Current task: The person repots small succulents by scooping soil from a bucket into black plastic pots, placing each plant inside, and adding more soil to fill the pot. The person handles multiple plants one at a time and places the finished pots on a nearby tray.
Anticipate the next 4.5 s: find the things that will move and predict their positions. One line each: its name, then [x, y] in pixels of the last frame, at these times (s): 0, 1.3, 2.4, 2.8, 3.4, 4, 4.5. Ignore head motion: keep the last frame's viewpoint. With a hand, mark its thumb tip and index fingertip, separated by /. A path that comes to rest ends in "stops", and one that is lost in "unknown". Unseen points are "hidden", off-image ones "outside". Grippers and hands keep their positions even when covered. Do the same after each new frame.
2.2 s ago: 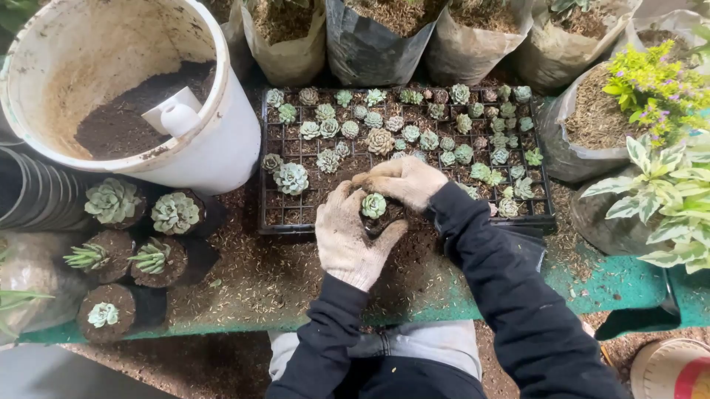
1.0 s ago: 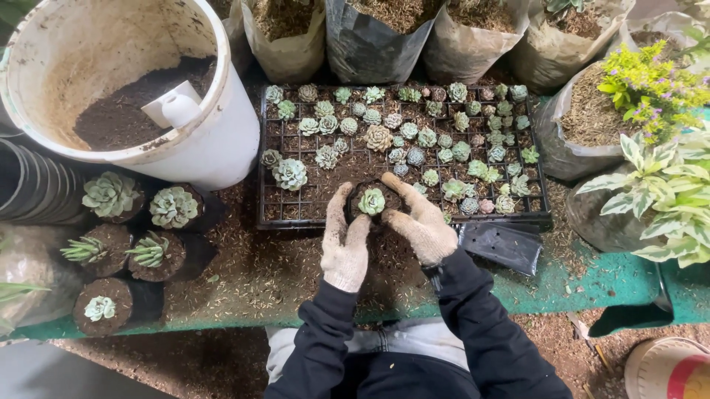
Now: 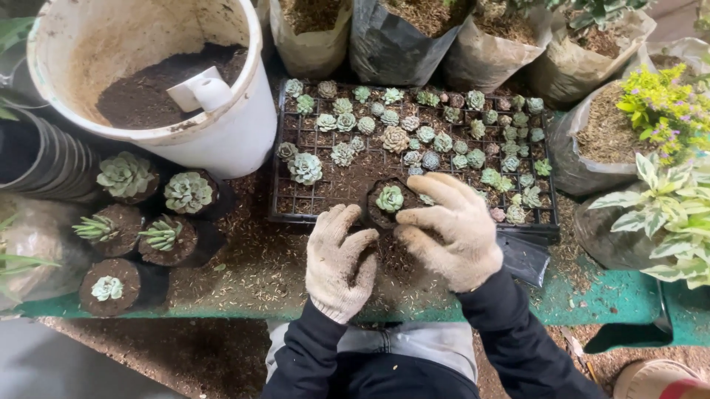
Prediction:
white plastic scoop: [203, 91] [182, 55] [167, 82] [196, 50] [225, 67] [213, 80] [201, 76]
left hand: [371, 241]/[377, 231] [51, 30]/[39, 6] [94, 64]/[59, 21] [76, 44]/[56, 12] [173, 48]/[150, 64] [175, 69]/[124, 74] [136, 48]/[113, 73]
right hand: [407, 230]/[397, 215] [196, 39]/[227, 56] [213, 89]/[220, 76] [259, 90]/[263, 78] [281, 120]/[285, 95] [261, 127]/[266, 104] [250, 133]/[253, 113]

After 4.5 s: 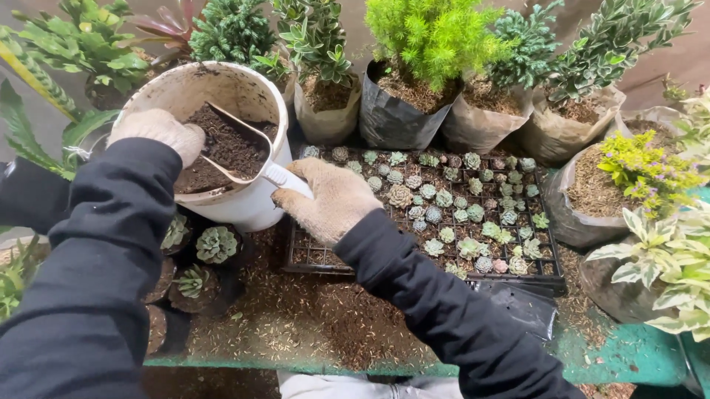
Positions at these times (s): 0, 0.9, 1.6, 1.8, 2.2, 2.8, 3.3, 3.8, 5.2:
white plastic scoop: [244, 151] [310, 164] [460, 251] [474, 277] [462, 283] [466, 278] stops
left hand: [194, 129]/[173, 147] [210, 158]/[201, 182] [376, 294]/[331, 237] [417, 285]/[374, 227] [414, 261]/[380, 216] [415, 268]/[379, 219] [416, 269]/[378, 219] [416, 270]/[378, 220] [414, 264]/[367, 220]
right hand: [280, 194]/[282, 178] [357, 206]/[351, 187] [508, 306]/[506, 267] [526, 335]/[524, 295] [517, 335]/[507, 297] [521, 330]/[511, 291] [528, 324]/[517, 286] [530, 319]/[516, 287] [530, 313]/[515, 282]

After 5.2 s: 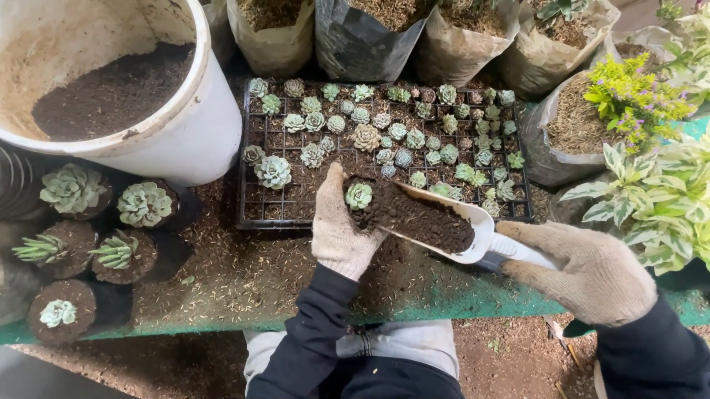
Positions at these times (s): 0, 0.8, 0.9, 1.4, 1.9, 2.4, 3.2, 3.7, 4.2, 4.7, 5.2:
white plastic scoop: [445, 224] [445, 223] [447, 220] [443, 219] [442, 219] [457, 212] [446, 214] [449, 215] [454, 208] [438, 217] [440, 216]
left hand: [387, 215]/[331, 167] [389, 204]/[324, 166] [394, 202]/[334, 160] [382, 218]/[343, 158] [380, 222]/[348, 157] [395, 214]/[317, 172] [393, 216]/[332, 162] [379, 218]/[345, 154] [399, 210]/[324, 173] [382, 213]/[329, 157] [380, 216]/[338, 158]
right hand: [510, 263]/[495, 231] [506, 261]/[496, 226] [512, 260]/[499, 222] [510, 259]/[495, 222] [508, 260]/[495, 222] [520, 256]/[509, 222] [510, 253]/[491, 213] [513, 255]/[500, 219] [516, 251]/[503, 214] [500, 257]/[486, 217] [502, 255]/[488, 217]

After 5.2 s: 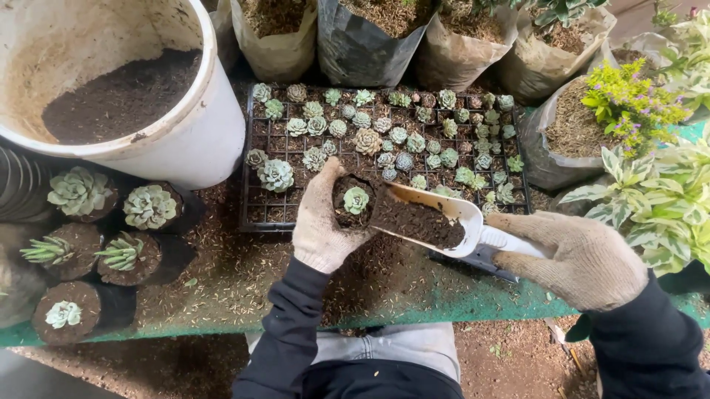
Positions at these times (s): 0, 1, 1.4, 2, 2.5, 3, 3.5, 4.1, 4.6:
white plastic scoop: [437, 219] [438, 214] [438, 213] [444, 211] stops
left hand: [378, 220]/[337, 163] [377, 218]/[328, 160] [374, 223]/[332, 162] [374, 221]/[325, 161] [381, 213]/[319, 166] [381, 212]/[322, 161] [383, 213]/[321, 167] [375, 221]/[332, 159] [384, 218]/[305, 173]
right hand: [499, 256]/[485, 219] [503, 253]/[486, 213] [502, 251]/[488, 214] [506, 250]/[487, 212] [504, 250]/[486, 211] [508, 245]/[491, 201] [510, 245]/[495, 211] [505, 248]/[489, 210] [508, 248]/[491, 216]

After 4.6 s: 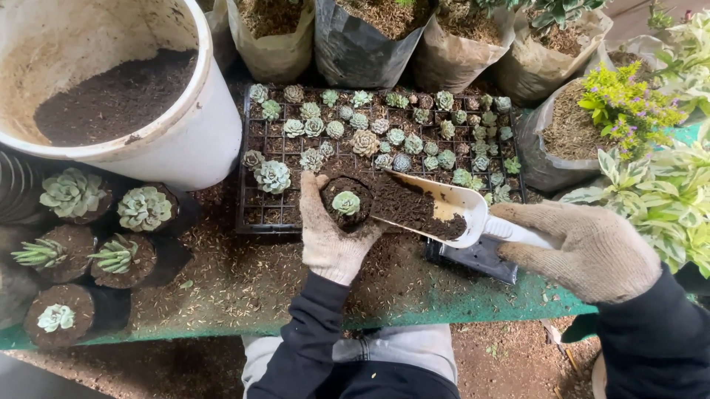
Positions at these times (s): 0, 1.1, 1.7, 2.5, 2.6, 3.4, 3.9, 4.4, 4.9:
left hand: [382, 220]/[303, 175] [379, 224]/[314, 170] [375, 221]/[335, 157] [380, 215]/[326, 160] [375, 219]/[332, 159] [383, 219]/[309, 171] [376, 217]/[329, 156] [369, 225]/[331, 156] [377, 209]/[313, 161]
right hand: [506, 250]/[489, 218] [508, 252]/[487, 213] [505, 250]/[482, 205] [512, 244]/[492, 206] [507, 244]/[490, 205] [507, 242]/[493, 203] [501, 248]/[488, 205] [508, 240]/[494, 200] [510, 236]/[500, 194]

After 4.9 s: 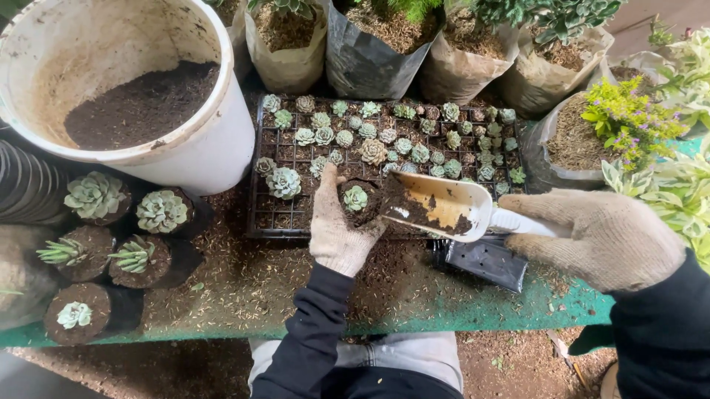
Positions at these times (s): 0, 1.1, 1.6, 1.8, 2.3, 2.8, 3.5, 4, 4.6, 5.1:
white plastic scoop: [447, 206] [445, 206] [454, 189] [415, 130] [177, 82] [174, 109] stops
left hand: [384, 214]/[324, 166] [388, 217]/[326, 171] [381, 221]/[327, 171] [385, 231]/[322, 179] [322, 227]/[296, 197] [326, 198]/[319, 174] [314, 244]/[332, 182] [322, 212]/[331, 175] [351, 174]/[346, 161] [340, 181]/[347, 166]
right hand: [514, 241]/[505, 200] [513, 239]/[501, 200] [528, 224]/[506, 196] [491, 181]/[470, 138] [184, 79]/[193, 64] [394, 144]/[380, 127] [375, 180]/[358, 167] [372, 170]/[361, 164] [359, 180]/[355, 178] [365, 209]/[363, 176]

